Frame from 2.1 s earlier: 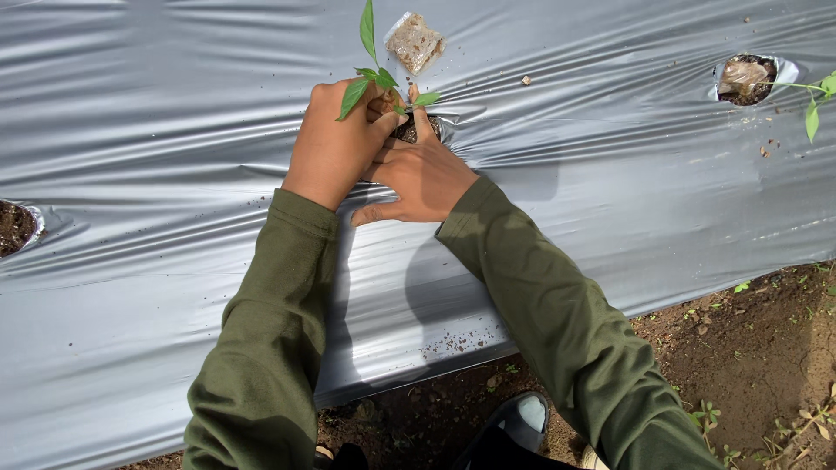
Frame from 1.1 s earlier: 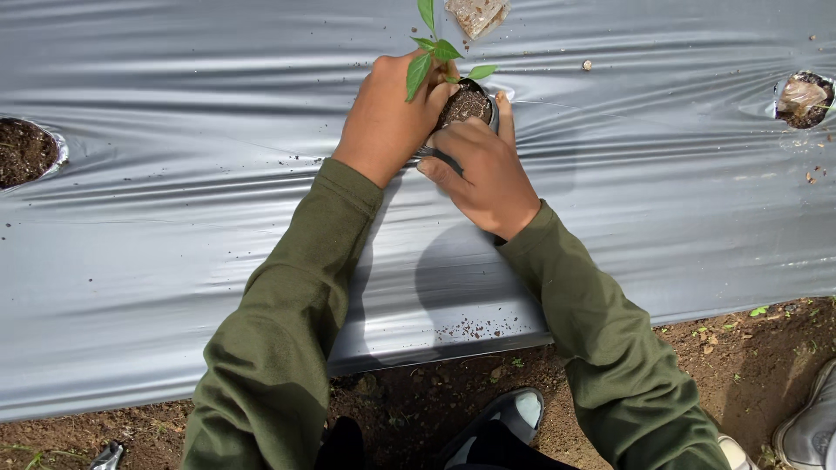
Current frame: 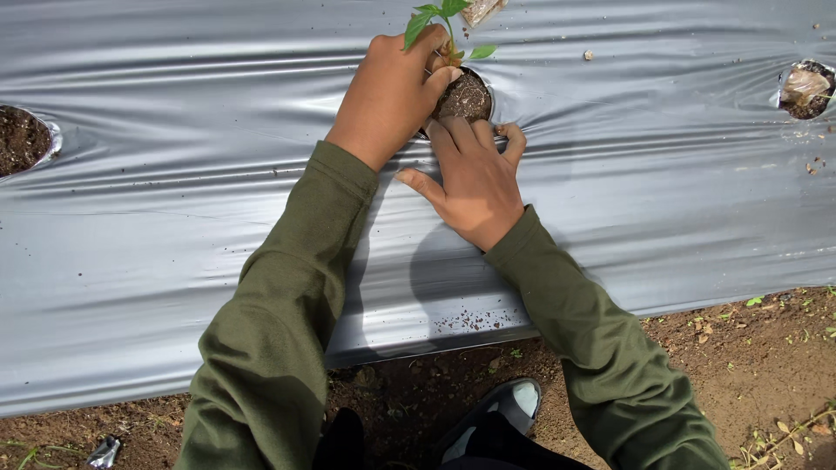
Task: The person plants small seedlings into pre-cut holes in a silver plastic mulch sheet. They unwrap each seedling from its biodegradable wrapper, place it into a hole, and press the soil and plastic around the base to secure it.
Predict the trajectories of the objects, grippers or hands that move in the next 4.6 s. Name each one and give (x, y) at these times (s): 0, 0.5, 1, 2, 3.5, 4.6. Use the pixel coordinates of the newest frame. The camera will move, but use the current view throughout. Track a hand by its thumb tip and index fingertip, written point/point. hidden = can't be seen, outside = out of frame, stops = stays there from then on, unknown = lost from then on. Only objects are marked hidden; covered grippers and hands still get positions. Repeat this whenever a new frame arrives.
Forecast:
green seedling: (445, 23) (452, 25) (486, 62) (476, 67) stops
green seedling: outside outside outside outside outside (737, 26)
translucent soil-stained wrapper: (803, 86) (803, 86) (803, 86) (803, 86) outside (689, 98)
round scrap of silver plastic: hidden hidden hidden hidden outside (802, 94)
left hand: (446, 72)/(432, 70) (454, 72)/(441, 68) (441, 105)/(455, 81) (544, 280)/(568, 243) (653, 248)/(653, 199) (771, 99)/(757, 75)
right hand: (402, 171)/(430, 136) (389, 154)/(430, 102) (400, 163)/(435, 110) unknown

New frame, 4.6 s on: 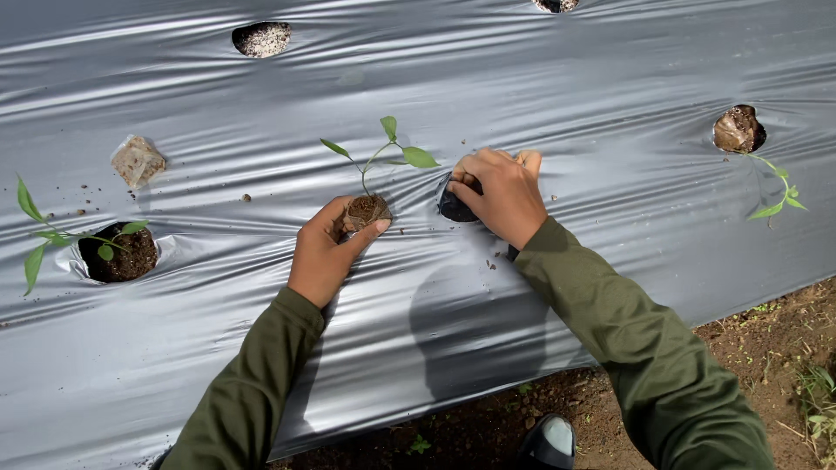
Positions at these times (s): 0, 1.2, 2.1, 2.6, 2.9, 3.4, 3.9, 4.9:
green seedling: (371, 159) (423, 153) (500, 127) (493, 131) (510, 124) (506, 127) (515, 132) (529, 142)
translucent soil-stained wrapper: (366, 217) (410, 209) (441, 168) (451, 178) (450, 170) (453, 174) (447, 168) (446, 177)
round scrap of silver plastic: (456, 204) (543, 50) stops
left hand: (385, 223)/(378, 202) (437, 222)/(418, 221) (463, 191)/(436, 147) (447, 197)/(444, 153) (447, 193)/(436, 163) (444, 175)/(439, 162) (427, 178)/(416, 167) (428, 180)/(422, 169)
right hand: (454, 185)/(462, 186) (522, 144)/(528, 101) (476, 145)/(469, 150) (477, 148)/(471, 154) (487, 141)/(481, 146) (489, 144)/(482, 147) (495, 144)/(470, 133) (506, 151)/(483, 147)

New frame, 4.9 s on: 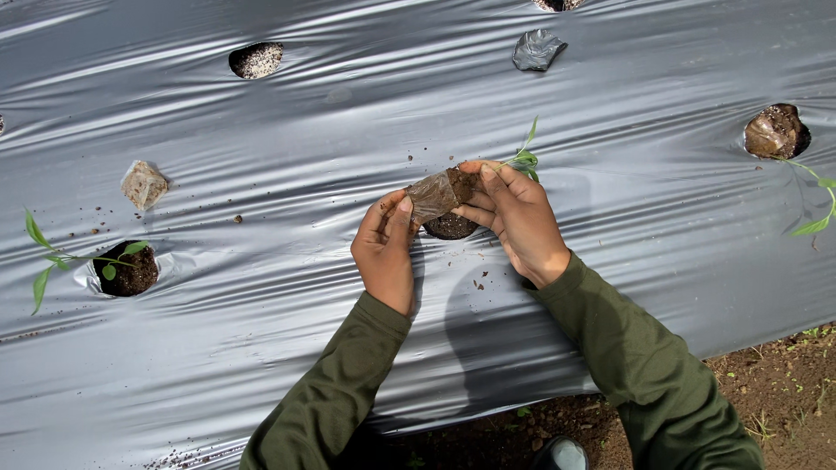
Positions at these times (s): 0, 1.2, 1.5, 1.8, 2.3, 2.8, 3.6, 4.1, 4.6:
green seedling: (517, 159) (469, 181) (472, 185) (474, 176) (456, 177) (436, 180) (448, 191) (444, 192) (444, 177)
translucent soil-stained wrapper: (432, 196) (435, 139) stops
left hand: (407, 202)/(403, 190) (434, 216)/(442, 173) (460, 211)/(470, 187) (458, 198)/(462, 200) (440, 206)/(440, 201) (432, 211)/(429, 200) (441, 210)/(435, 202) (440, 211)/(430, 202) (446, 198)/(438, 191)
right hand: (487, 172)/(464, 167) (458, 208)/(458, 198) (476, 227)/(470, 208) (435, 272)/(452, 221) (438, 274)/(458, 208) (415, 235)/(455, 190) (432, 257)/(451, 212) (460, 260)/(455, 207) (464, 299)/(447, 218)

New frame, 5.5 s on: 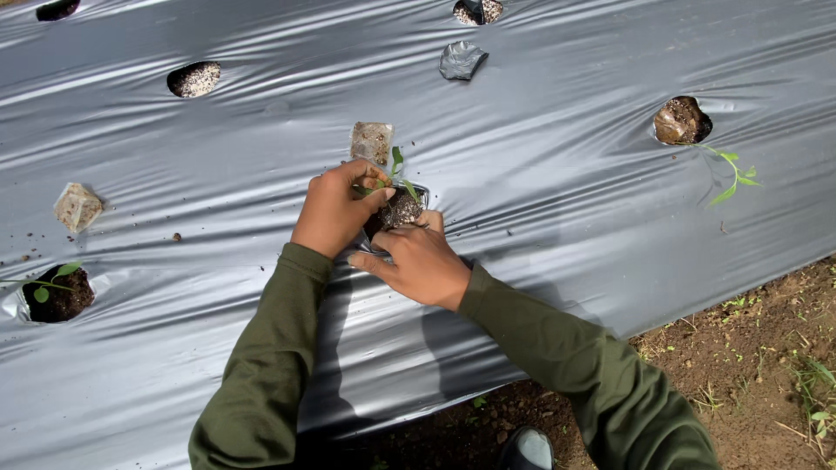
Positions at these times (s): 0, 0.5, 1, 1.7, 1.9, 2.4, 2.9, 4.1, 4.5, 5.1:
green seedling: (395, 175) (399, 168) (410, 183) (407, 175) (409, 168) (392, 178) (386, 187) (422, 204) stops
green seedling: (734, 167) (734, 167) (734, 167) (734, 167) (734, 167) (734, 167) (734, 167) (734, 167) (734, 167) (725, 182)
left hand: (388, 193)/(383, 179) (391, 192)/(391, 176) (397, 196)/(396, 185) (399, 190)/(395, 176) (398, 189)/(393, 173) (394, 193)/(391, 183) (386, 198)/(393, 185) (145, 458)/(149, 429) (315, 385)/(298, 335) unknown
right hand: (356, 259)/(379, 251) (356, 237)/(363, 236) (364, 264)/(388, 242) (353, 269)/(381, 207) (358, 267)/(379, 214) (361, 274)/(384, 211) (361, 273)/(385, 211) (393, 276)/(394, 219) (467, 259)/(468, 230) (706, 145)/(738, 140)

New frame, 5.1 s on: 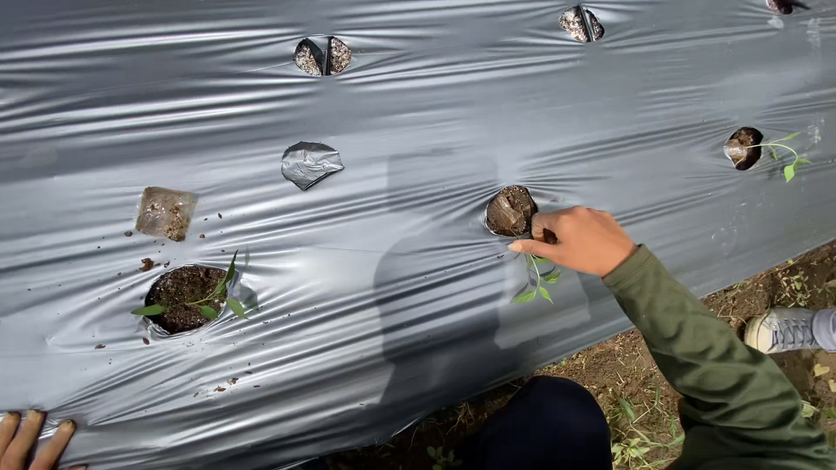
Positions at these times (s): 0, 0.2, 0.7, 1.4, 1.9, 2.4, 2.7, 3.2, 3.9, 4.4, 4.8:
green seedling: (537, 272) (550, 264) (554, 240) (602, 223) (610, 184) (592, 151) (585, 149) (556, 181) (514, 175) (524, 162) (519, 162)
translucent soil-stained wrapper: (511, 211) (506, 208) (507, 198) (525, 209) (528, 194) (513, 194) (520, 191) (492, 205) (494, 211) (498, 214) (506, 215)
right hand: (516, 242)/(547, 238) (524, 238)/(542, 241) (528, 202)/(540, 218) (543, 190)/(550, 209) (586, 170)/(583, 192) (600, 119)/(558, 173) (592, 133)/(546, 164) (551, 184)/(525, 175) (532, 205)/(521, 190) (517, 210)/(515, 206) (520, 201)/(525, 206)

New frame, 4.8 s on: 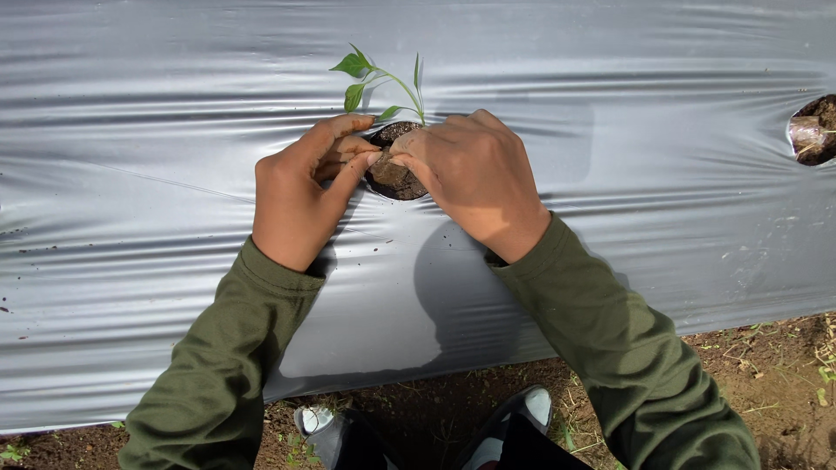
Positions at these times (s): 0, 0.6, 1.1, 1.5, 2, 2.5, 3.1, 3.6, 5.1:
green seedling: (392, 78) (395, 82) (391, 85) (392, 84) (392, 84) (423, 62) (370, 96) (362, 97) (368, 114)
translucent soil-stained wrapper: (389, 170) (398, 169) (401, 169) (396, 167) (397, 153) outside stops
left hand: (370, 154)/(367, 118) (378, 147)/(388, 113) (388, 156)/(395, 106) (346, 142)/(326, 89) (353, 151)/(362, 133) (443, 114)/(422, 100) (384, 138)/(367, 129) (375, 141)/(362, 133) (387, 151)/(374, 131)
right hand: (409, 151)/(413, 159) (403, 153)/(411, 155) (399, 161)/(409, 161) (394, 141)/(395, 150) (398, 136)/(414, 148) (565, 42)/outside (368, 238)/(394, 134) (353, 212)/(397, 128) (368, 247)/(381, 174)

